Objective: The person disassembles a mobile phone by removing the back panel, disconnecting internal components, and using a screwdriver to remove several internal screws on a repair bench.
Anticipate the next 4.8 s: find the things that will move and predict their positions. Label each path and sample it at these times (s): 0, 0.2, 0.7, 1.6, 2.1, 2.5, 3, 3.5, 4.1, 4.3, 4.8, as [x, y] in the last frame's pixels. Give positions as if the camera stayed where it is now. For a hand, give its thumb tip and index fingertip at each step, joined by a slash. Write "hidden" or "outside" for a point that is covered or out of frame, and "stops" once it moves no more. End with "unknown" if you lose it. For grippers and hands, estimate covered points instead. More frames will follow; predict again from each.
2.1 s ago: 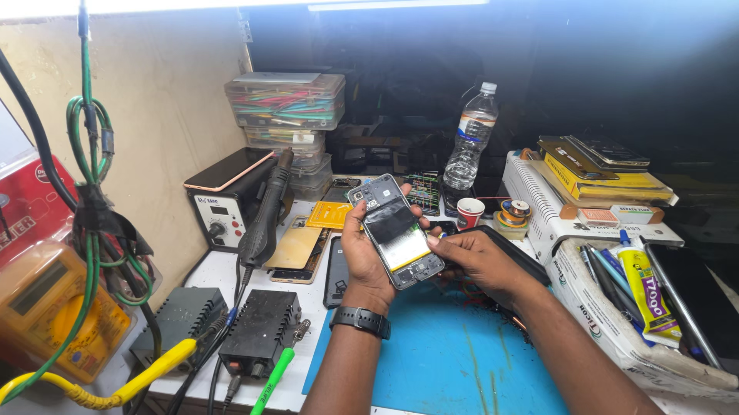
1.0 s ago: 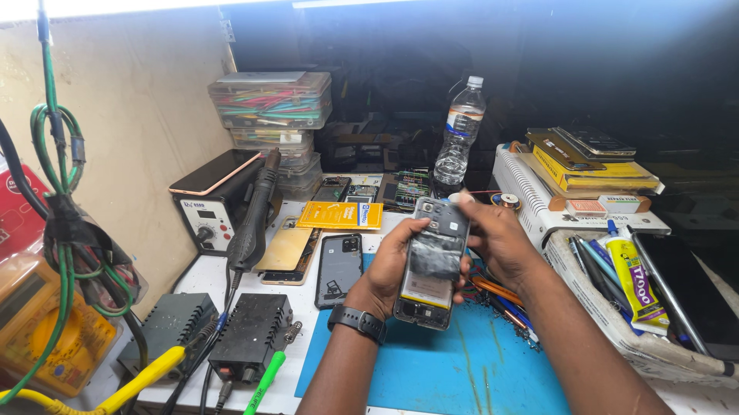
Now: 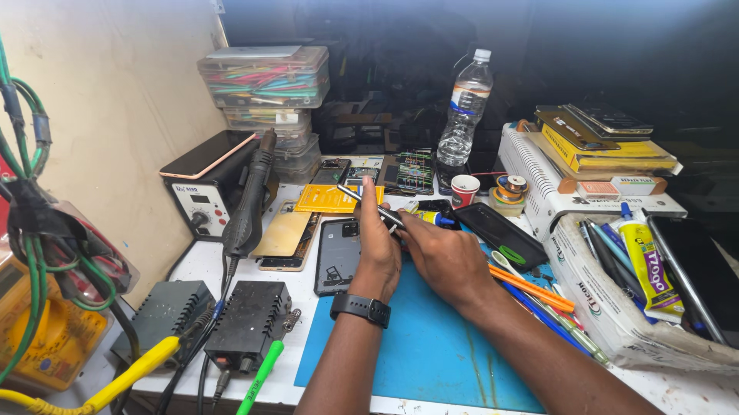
smartphone with printed screen film and open back: [379, 210] [402, 191] [399, 194] [412, 203] [423, 209] [431, 219] [440, 213] [398, 192] [388, 191] stops
left hand: [360, 182]/[383, 194] [347, 183]/[364, 185] [402, 191]/[402, 182] [422, 202]/[418, 193] [435, 211]/[430, 200] [442, 217]/[439, 204] [449, 221]/[446, 201] [405, 192]/[398, 179] [393, 190]/[387, 176] [392, 190]/[387, 177] [381, 186]/[376, 172]
right hand: [402, 236]/[404, 214] [427, 220]/[431, 203] [427, 217]/[417, 207] [435, 206]/[435, 191] [440, 197]/[434, 185] [446, 190]/[438, 177] [452, 191]/[453, 172] [422, 221]/[436, 176] [421, 217]/[428, 199] [421, 217]/[428, 199] [416, 220]/[417, 212]

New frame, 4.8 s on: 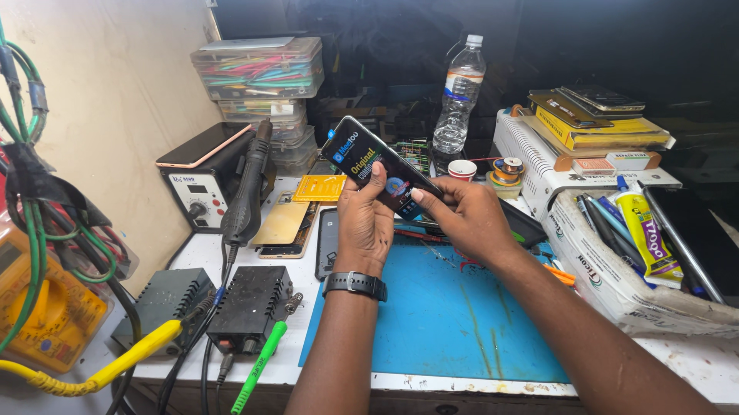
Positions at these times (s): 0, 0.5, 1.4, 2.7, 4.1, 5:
smartphone with printed screen film and open back: [381, 168] [398, 171] [426, 171] [451, 154] [467, 141] [393, 188]
left hand: [378, 166]/[373, 152] [402, 171]/[399, 160] [435, 182]/[428, 172] [428, 176]/[422, 154] [445, 185]/[443, 181] [355, 168]/[362, 160]
right hand: [414, 198]/[414, 191] [423, 190]/[427, 164] [430, 197]/[426, 184] [435, 189]/[430, 173] [456, 168]/[447, 163] [418, 201]/[414, 171]

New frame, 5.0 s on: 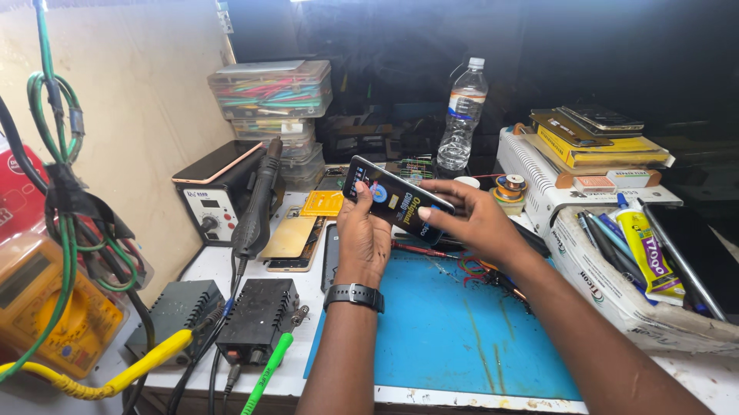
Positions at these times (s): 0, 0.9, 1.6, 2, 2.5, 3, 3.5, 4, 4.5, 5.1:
smartphone with printed screen film and open back: [398, 201] [412, 210] [436, 222] [430, 227] [430, 193] [435, 194] [431, 193] [431, 193] [417, 199] [322, 199]
left hand: [361, 181]/[368, 173] [382, 178]/[390, 167] [423, 185]/[427, 179] [432, 188]/[433, 185] [433, 191]/[421, 187] [433, 195]/[434, 173] [433, 193]/[415, 170] [439, 195]/[411, 161] [431, 192]/[423, 180] [294, 187]/[312, 172]
right hand: [422, 214]/[419, 185] [416, 213]/[431, 176] [436, 194]/[433, 178] [445, 189]/[440, 173] [444, 194]/[441, 167] [449, 192]/[443, 179] [444, 192]/[440, 176] [455, 189]/[448, 178] [459, 173]/[458, 154] [392, 244]/[390, 231]

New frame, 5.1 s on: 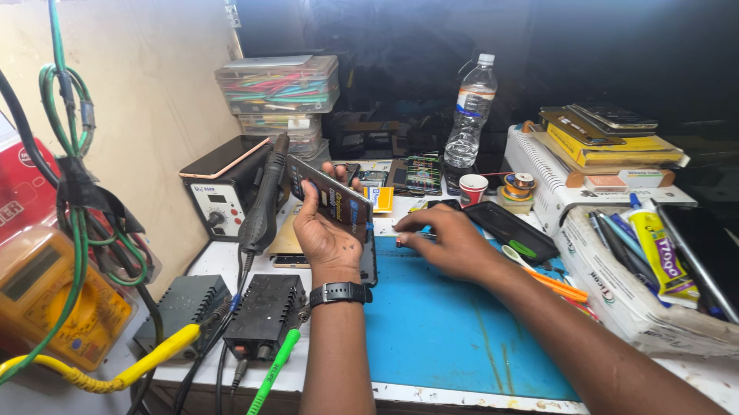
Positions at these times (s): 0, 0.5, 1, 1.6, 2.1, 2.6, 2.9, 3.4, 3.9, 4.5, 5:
smartphone with printed screen film and open back: [330, 196] [339, 196] [377, 191] [436, 180] [431, 179] [426, 176] [432, 173] [424, 178] [436, 188] stops
left hand: [302, 183]/[320, 168] [311, 177]/[327, 161] [372, 169]/[366, 162] [430, 192]/[428, 174] [422, 190]/[421, 160] [421, 189]/[416, 151] [423, 187]/[426, 162] [420, 191]/[420, 164] [422, 204]/[438, 173] stops
right hand: [401, 242]/[398, 230] [372, 263]/[372, 250] [453, 182]/[451, 182] [468, 166]/[466, 158] [462, 174]/[461, 162] [473, 167]/[469, 152] [477, 165]/[468, 153] [474, 166]/[469, 153] [460, 174]/[459, 167] [457, 183]/[452, 176] [454, 190]/[450, 178]

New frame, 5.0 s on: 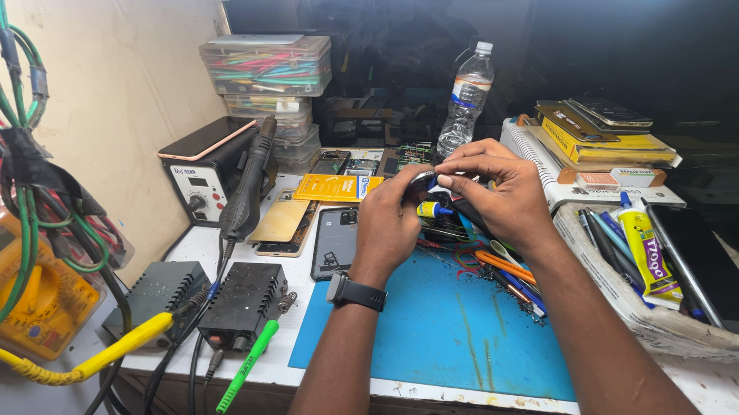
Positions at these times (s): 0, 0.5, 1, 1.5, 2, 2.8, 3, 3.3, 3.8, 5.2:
smartphone with printed screen film and open back: [423, 184] [425, 185] [428, 187] [435, 188] [435, 191] stops
left hand: [410, 199]/[430, 167] [413, 199]/[433, 167] [413, 201]/[433, 168] [409, 203]/[436, 168] [411, 205]/[439, 169] [432, 204]/[445, 181] [440, 204]/[447, 185] [434, 211]/[447, 187] [429, 209]/[447, 184] [428, 207]/[447, 181]
right hand: [444, 184]/[441, 171] [448, 175]/[439, 168] [450, 181]/[448, 166] [457, 184]/[451, 171] [455, 193]/[451, 182] [457, 181]/[446, 175] [456, 183]/[446, 175] [454, 182]/[450, 178] [454, 183]/[450, 178] [460, 186]/[452, 176]

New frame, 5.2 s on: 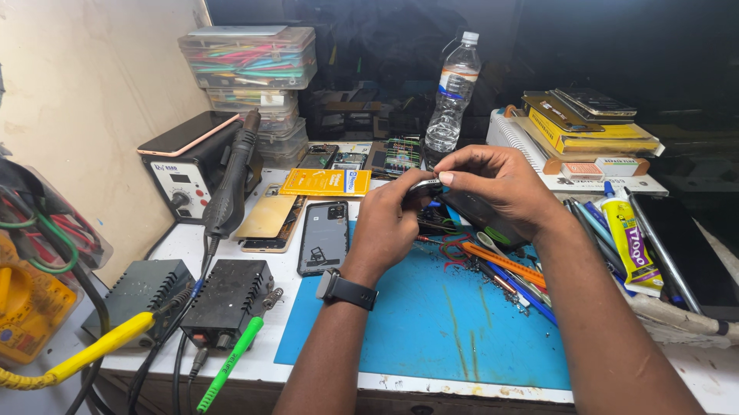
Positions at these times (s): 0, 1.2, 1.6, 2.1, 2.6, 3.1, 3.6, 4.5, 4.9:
smartphone with printed screen film and open back: [424, 189] [429, 191] [431, 189] [425, 189] [426, 191] [338, 188] [372, 198] [344, 200] [382, 218]
left hand: [415, 201]/[434, 175] [423, 207]/[439, 180] [417, 205]/[438, 176] [416, 204]/[432, 179] [412, 205]/[436, 175] [330, 166]/[322, 160] [357, 171]/[370, 167] [322, 175]/[339, 163] [375, 188]/[393, 189]
right hand: [447, 179]/[438, 169] [452, 169]/[437, 178] [457, 159]/[438, 173] [447, 170]/[436, 165] [450, 168]/[441, 174] [399, 268]/[407, 257] [400, 216]/[386, 173] [389, 224]/[388, 199] [412, 218]/[394, 203]

